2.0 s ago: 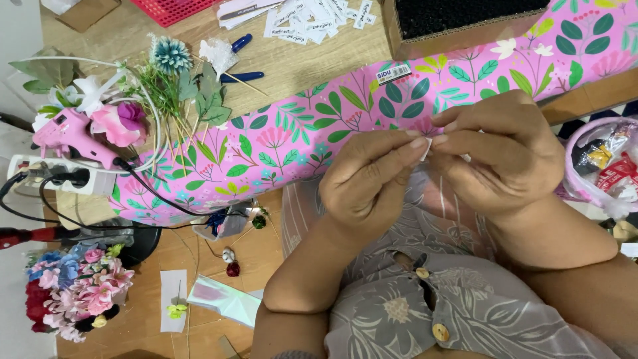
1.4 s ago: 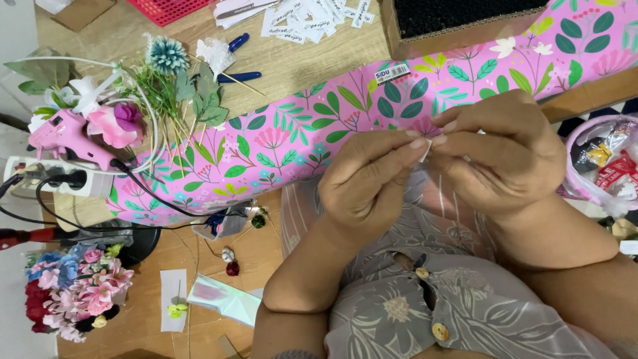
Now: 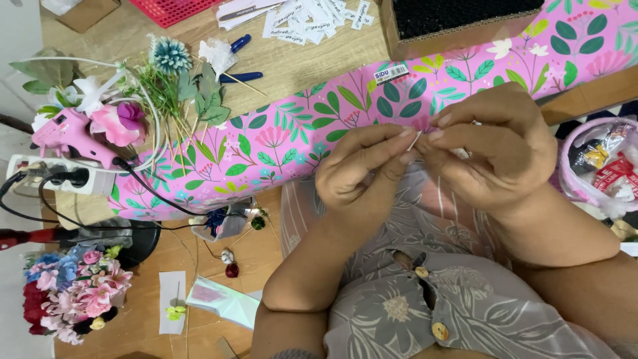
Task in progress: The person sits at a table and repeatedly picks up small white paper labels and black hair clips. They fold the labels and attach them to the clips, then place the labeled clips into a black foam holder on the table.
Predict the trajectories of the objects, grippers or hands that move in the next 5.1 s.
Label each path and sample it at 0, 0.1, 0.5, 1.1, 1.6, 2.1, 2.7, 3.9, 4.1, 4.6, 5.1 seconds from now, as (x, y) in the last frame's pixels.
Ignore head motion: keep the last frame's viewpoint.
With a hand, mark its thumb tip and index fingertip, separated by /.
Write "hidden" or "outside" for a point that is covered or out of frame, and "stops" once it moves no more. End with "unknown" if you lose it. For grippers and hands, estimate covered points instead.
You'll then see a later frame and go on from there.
left hand: (410, 151)/(408, 138) (409, 150)/(408, 135) (411, 150)/(409, 138) (412, 151)/(410, 140) (409, 150)/(408, 139) (408, 148)/(404, 135) (403, 147)/(401, 132) (400, 142)/(398, 136) stops
right hand: (421, 139)/(434, 138) (419, 136)/(441, 136) (421, 137)/(428, 135) (422, 139)/(430, 139) (425, 137)/(428, 140) (418, 137)/(427, 130) (414, 150)/(425, 141) (423, 138)/(424, 123) stops

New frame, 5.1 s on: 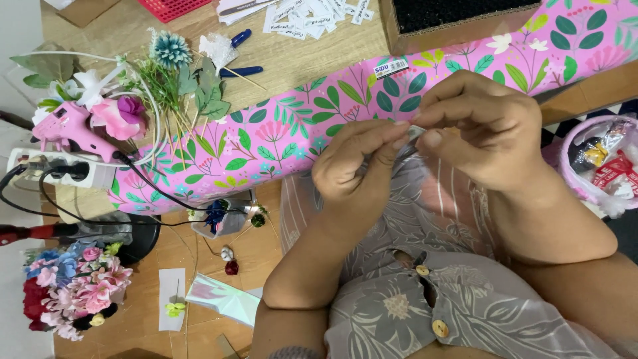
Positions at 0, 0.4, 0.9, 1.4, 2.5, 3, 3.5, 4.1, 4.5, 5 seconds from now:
small printed label: (414, 134) (411, 133) (415, 131) (416, 133) (420, 125) (418, 126) (420, 126) (416, 128) (418, 127) (437, 116)
left hand: (401, 135)/(400, 129) (398, 136)/(397, 128) (406, 137)/(402, 130) (405, 139)/(402, 135) (413, 139)/(409, 133) (413, 140)/(411, 132) (411, 139)/(412, 134) (403, 134)/(402, 126) (397, 134)/(410, 129) (418, 120)/(435, 116)
right hand: (421, 132)/(422, 119) (427, 131)/(421, 121) (420, 127)/(422, 114) (419, 126)/(430, 111) (427, 123)/(437, 112) (425, 128)/(432, 118) (422, 116)/(433, 119) (420, 139)/(428, 137) (419, 150)/(428, 135) (448, 116)/(460, 93)

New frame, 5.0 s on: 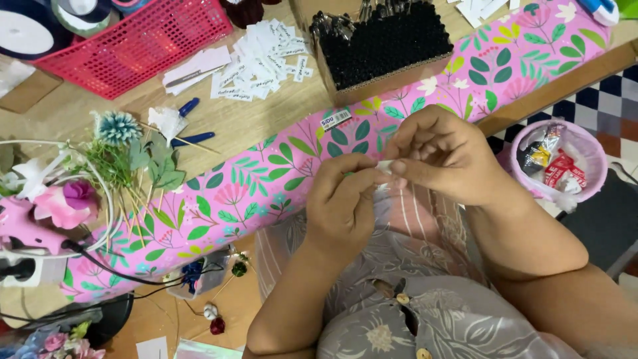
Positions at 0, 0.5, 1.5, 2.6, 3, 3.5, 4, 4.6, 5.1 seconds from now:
small printed label: (385, 170) hidden hidden hidden hidden hidden (372, 134) (381, 138) (360, 137)
white backing strip: (387, 167) (478, 23) (494, 0) (494, 0) (494, 0) hidden hidden hidden hidden
small clear vial with black cap: hidden hidden hidden (323, 126) (312, 134) (335, 142) (325, 144) (320, 159) (327, 144)
left hand: (368, 175)/(382, 172) (352, 151)/(356, 151) (298, 124)/(289, 123) (343, 154)/(333, 152) (335, 165)/(324, 164) (353, 175)/(346, 161) (334, 180)/(329, 160) (333, 174)/(318, 139) (342, 160)/(316, 131)
right hand: (395, 166)/(401, 146) (502, 12)/(514, 3) (366, 10)/outside (322, 119)/(325, 106) (348, 174)/(343, 136) (357, 164)/(352, 154) (384, 132)/(382, 131) (416, 130)/(387, 128) (391, 147)/(372, 126)

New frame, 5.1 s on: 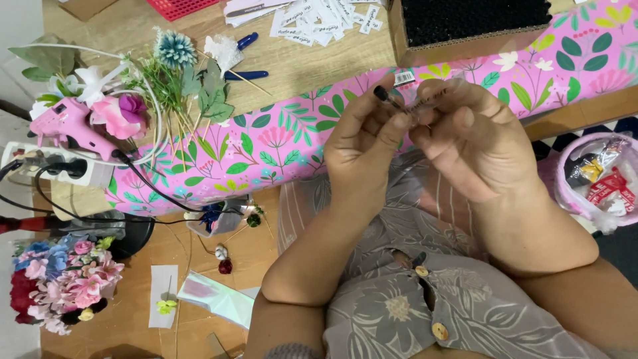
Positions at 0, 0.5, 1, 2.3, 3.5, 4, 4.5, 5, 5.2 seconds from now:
small printed label: (431, 100) (423, 103) (414, 99) (418, 93) (419, 108) (419, 113) (419, 118) (426, 123) (424, 133)
small clear vial with black cap: (393, 102) (395, 107) (390, 114) (395, 115) (395, 121) (403, 129) (404, 132) (413, 133) (413, 139)
left hand: (404, 122)/(385, 86) (409, 121)/(386, 96) (406, 123)/(385, 99) (396, 135)/(380, 102) (392, 122)/(389, 111) (402, 129)/(401, 121) (399, 132)/(406, 122) (414, 144)/(402, 111) (420, 148)/(375, 85)
right hand: (462, 116)/(447, 91) (432, 105)/(444, 85) (412, 107)/(437, 85) (400, 116)/(440, 82) (430, 98)/(441, 92) (431, 91)/(439, 96) (427, 93)/(426, 93) (438, 96)/(442, 97) (447, 112)/(455, 109)

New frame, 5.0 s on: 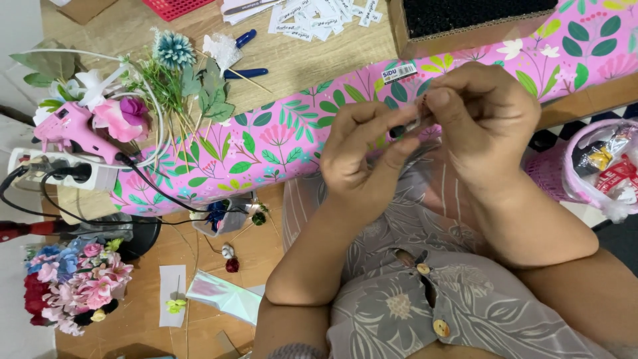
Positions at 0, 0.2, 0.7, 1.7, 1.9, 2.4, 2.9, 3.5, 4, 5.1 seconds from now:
small printed label: (423, 116) (421, 126) (419, 131) (440, 144) (446, 140) (445, 137) (446, 141) (442, 144) hidden (430, 154)
small clear vial with black cap: (410, 127) (410, 132) (409, 137) (438, 145) (444, 141) (443, 138) (444, 142) (440, 145) (438, 145) (428, 154)
left hand: (411, 137)/(398, 104) (418, 142)/(370, 79) (414, 138)/(390, 112) (418, 153)/(420, 147) (425, 155)/(422, 144) (430, 159)/(422, 149) (432, 161)/(428, 150) (422, 161)/(428, 150) (414, 159)/(427, 149) (402, 161)/(412, 152)
right hand: (435, 88)/(439, 88) (444, 104)/(452, 101) (438, 104)/(446, 100) (451, 132)/(459, 139) (450, 140)/(464, 140) (453, 141)/(478, 118) (474, 95)/(494, 62) (456, 118)/(493, 85) (456, 129)/(497, 102) (443, 158)/(436, 125)

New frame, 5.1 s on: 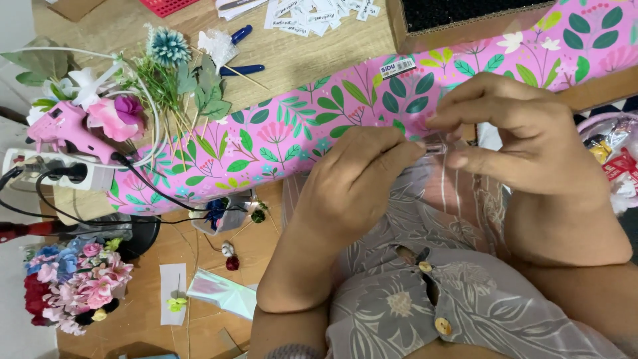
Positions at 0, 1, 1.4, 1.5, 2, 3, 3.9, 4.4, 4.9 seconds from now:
small printed label: (434, 149) (435, 151) (436, 149) (478, 174) hidden hidden hidden hidden hidden
small clear vial with black cap: (432, 149) (433, 151) (434, 149) (472, 174) (469, 108) outside outside hidden hidden
left hand: (406, 156)/(416, 147) (408, 160)/(417, 155) (399, 150)/(424, 147) (435, 200)/(399, 156) (445, 216)/(447, 169) (417, 88)/(400, 44) (380, 76)/(370, 43) (361, 82)/(348, 48) (310, 95)/(298, 80)
right hand: (448, 152)/(440, 120) (440, 126)/(430, 137) (449, 149)/(444, 138) (544, 145)/(531, 160) (608, 221)/(624, 254) outside outside unknown

